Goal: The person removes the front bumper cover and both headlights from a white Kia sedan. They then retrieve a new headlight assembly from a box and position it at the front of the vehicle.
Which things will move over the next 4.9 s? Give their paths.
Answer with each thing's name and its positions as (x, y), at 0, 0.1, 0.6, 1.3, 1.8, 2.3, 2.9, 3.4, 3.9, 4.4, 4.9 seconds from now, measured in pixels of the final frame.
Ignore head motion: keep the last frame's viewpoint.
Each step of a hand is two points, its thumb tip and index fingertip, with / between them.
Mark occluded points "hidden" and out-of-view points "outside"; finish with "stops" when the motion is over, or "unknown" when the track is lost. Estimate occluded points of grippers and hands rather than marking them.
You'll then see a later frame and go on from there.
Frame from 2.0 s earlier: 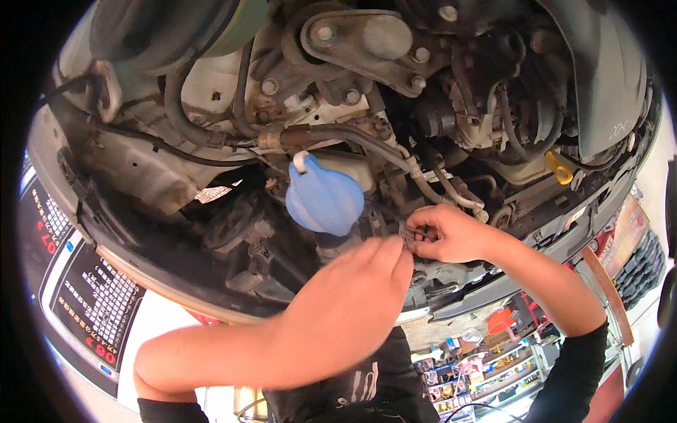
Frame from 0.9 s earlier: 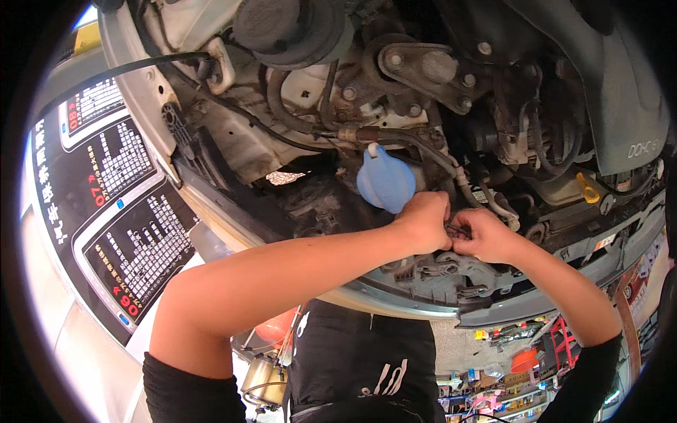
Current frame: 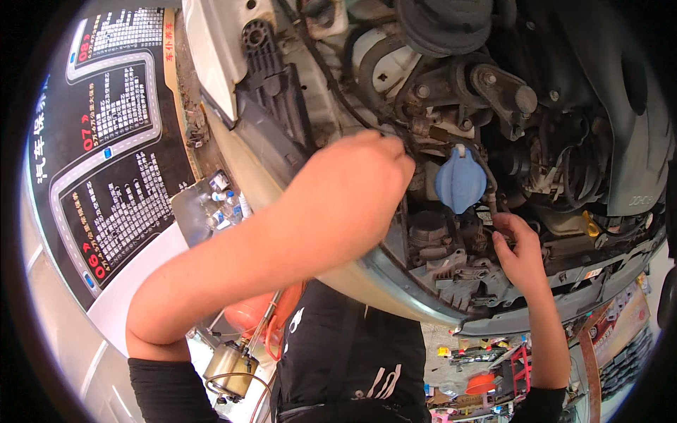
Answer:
left hand: (388, 192)/(392, 180) (391, 167)/(390, 161) (413, 164)/(412, 160) (423, 162)/(418, 154) (420, 157)/(417, 152) (390, 145)/(416, 143) (210, 154)/(209, 134) (212, 143)/(218, 126) (224, 125)/(234, 121) (219, 127)/(223, 117) (197, 122)/(212, 116)
right hand: (496, 236)/(495, 218) (493, 242)/(492, 222) (429, 227)/(438, 206) (407, 203)/(424, 172) (409, 205)/(422, 179) (436, 297)/(447, 276) (456, 327)/(443, 315) (444, 331)/(445, 314) (436, 327)/(439, 312) (428, 328)/(434, 311) (428, 323)/(433, 306)

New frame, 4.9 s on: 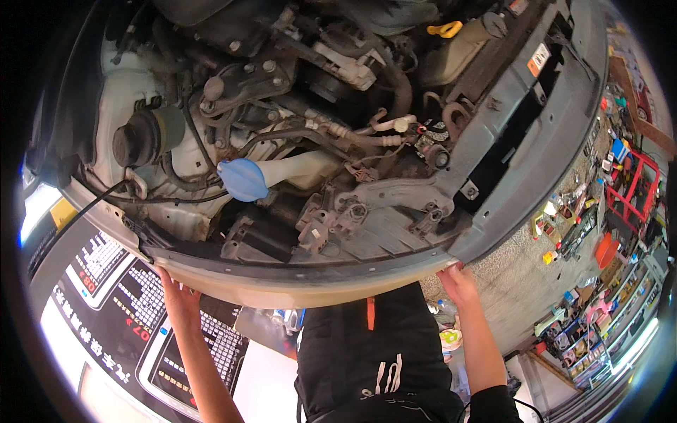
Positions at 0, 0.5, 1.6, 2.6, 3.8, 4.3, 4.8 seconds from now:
yellowed headlight assembly: (296, 277) (293, 268) (293, 242) (331, 249) (308, 232) (306, 260) (313, 263)
left hand: (156, 272)/(171, 261) (184, 277)/(204, 261) (223, 271)/(235, 252) (279, 278)/(275, 257) (282, 233)/(260, 229) (316, 244)/(292, 239) (326, 243)/(301, 237)
right hand: (451, 268)/(449, 248) (440, 258)/(433, 246) (457, 237)/(451, 230) (423, 248)/(409, 232) (356, 250)/(354, 240) (382, 250)/(378, 245) (392, 251)/(385, 243)

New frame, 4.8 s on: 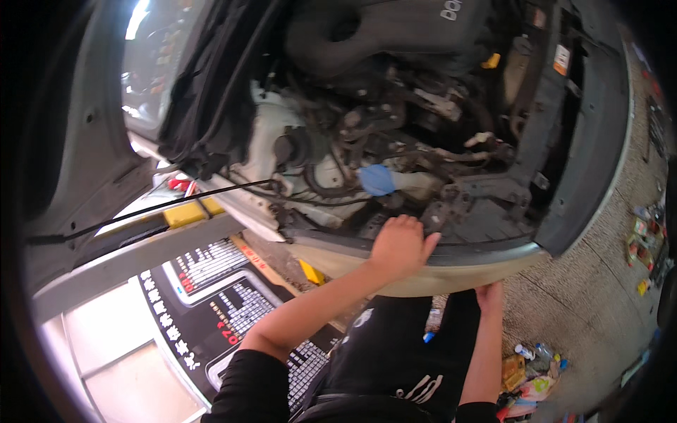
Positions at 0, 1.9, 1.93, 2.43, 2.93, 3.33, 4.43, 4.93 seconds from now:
yellowed headlight assembly: (423, 270) (444, 250) (444, 250) (442, 245) (420, 224) (433, 219) (420, 177) (429, 179)
white front bumper cover: (613, 137) (612, 240) (612, 239) (568, 206) (558, 209) (543, 225) (517, 227) (504, 230)
left hand: (435, 236)/(415, 234) (498, 217)/(495, 193) (496, 217)/(493, 192) (344, 210)/(331, 209) (292, 195)/(292, 186) (286, 194)/(292, 180) (298, 156)/(299, 147) (316, 163)/(318, 158)
right hand: (493, 268)/(487, 263) (550, 241)/(537, 252) (548, 242)/(535, 251) (455, 269)/(436, 260) (439, 271)/(421, 261) (438, 269)/(423, 264) (393, 273)/(415, 276) (400, 276)/(420, 277)

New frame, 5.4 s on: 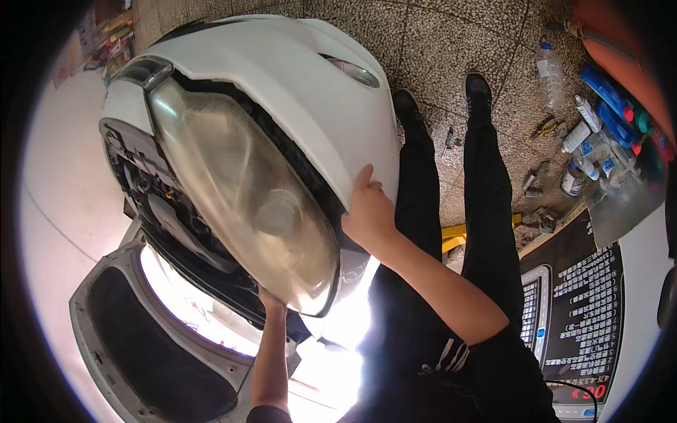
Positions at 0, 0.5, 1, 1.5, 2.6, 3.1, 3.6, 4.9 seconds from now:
yellowed headlight assembly: (249, 196) (239, 198) (218, 214) (214, 222) (216, 210) stops
white front bumper cover: (286, 79) (298, 86) (298, 106) (294, 111) (298, 109) (290, 115) (305, 111) (303, 111)
left hand: (264, 276)/(268, 266) (259, 279)/(265, 268) (250, 293)/(260, 279) (256, 293)/(262, 281) (334, 321)/(335, 305) (362, 280)/(377, 269) (370, 298)/(372, 286) (224, 109)/(217, 112)
right hand: (351, 213)/(374, 168) (350, 217)/(373, 171) (347, 225)/(374, 173) (346, 232)/(373, 175) (352, 223)/(375, 176) (318, 248)/(329, 200) (313, 205)/(309, 205) (316, 210)/(316, 192)

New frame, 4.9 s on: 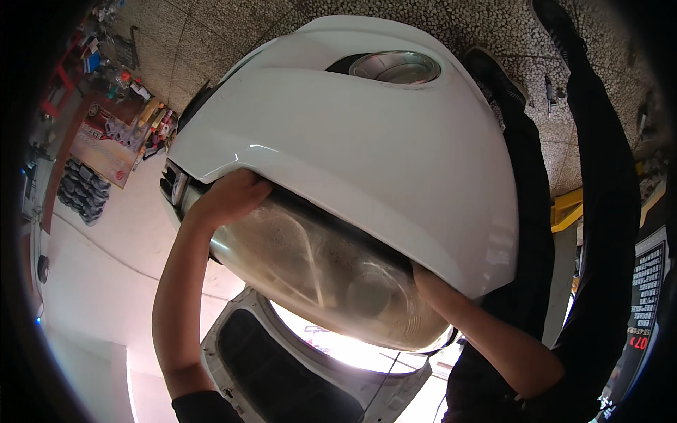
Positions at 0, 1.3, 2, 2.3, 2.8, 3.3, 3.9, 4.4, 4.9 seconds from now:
white front bumper cover: (360, 143) (353, 139) (361, 144) (367, 148) (371, 148) (350, 142) (333, 138) (318, 131) (279, 107)
left hand: (264, 186)/(263, 187) (279, 174)/(266, 188) (275, 178)/(261, 189) (268, 174)/(252, 189) (263, 172)/(249, 189) (373, 304)/(341, 250) (462, 290)/(421, 250) (467, 283)/(419, 252) (480, 266)/(438, 240)
right hand: (419, 258)/(414, 238) (416, 261)/(418, 250) (428, 277)/(429, 268) (429, 281)/(428, 279) (431, 283)/(432, 275) (432, 280)/(430, 268) (428, 312)/(431, 299) (454, 346)/(460, 335) (469, 339)/(493, 332)

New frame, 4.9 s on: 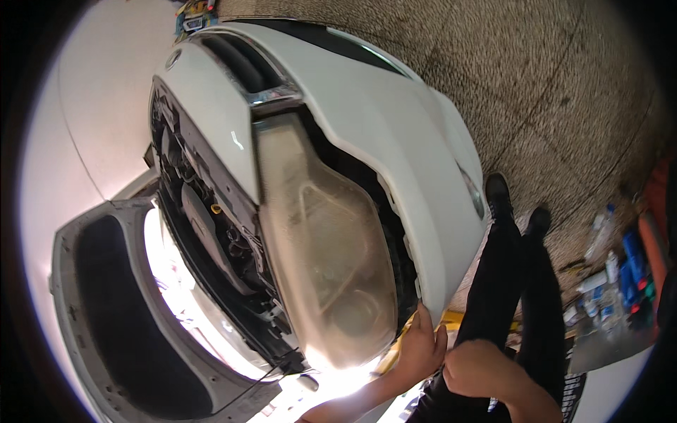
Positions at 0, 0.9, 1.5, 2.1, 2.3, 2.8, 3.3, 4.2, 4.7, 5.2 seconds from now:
yellowed headlight assembly: (326, 249) (326, 249) (348, 305) (355, 303) (352, 305) (348, 323) (344, 328) (352, 345) (328, 352) (326, 350)
white front bumper cover: (381, 127) (305, 69) (230, 60) (217, 58) (216, 54) (214, 50) (217, 32) (176, 59) (211, 3) (216, 5)
left hand: (442, 328)/(419, 302) (443, 325)/(423, 302) (298, 315)/(307, 313) (303, 307)/(317, 315) (303, 308)/(315, 316) (304, 307)/(314, 315) (308, 309)/(314, 313) (305, 312)/(307, 309) (333, 367)/(343, 377) (331, 363)/(352, 365)
right hand: (443, 365)/(451, 365) (314, 75)/(335, 101) (314, 78)/(333, 88) (326, 73)/(336, 74) (330, 66)/(338, 66) (331, 37)/(345, 50) (357, 19)/(375, 33) (314, 25)/(355, 45) outside outside

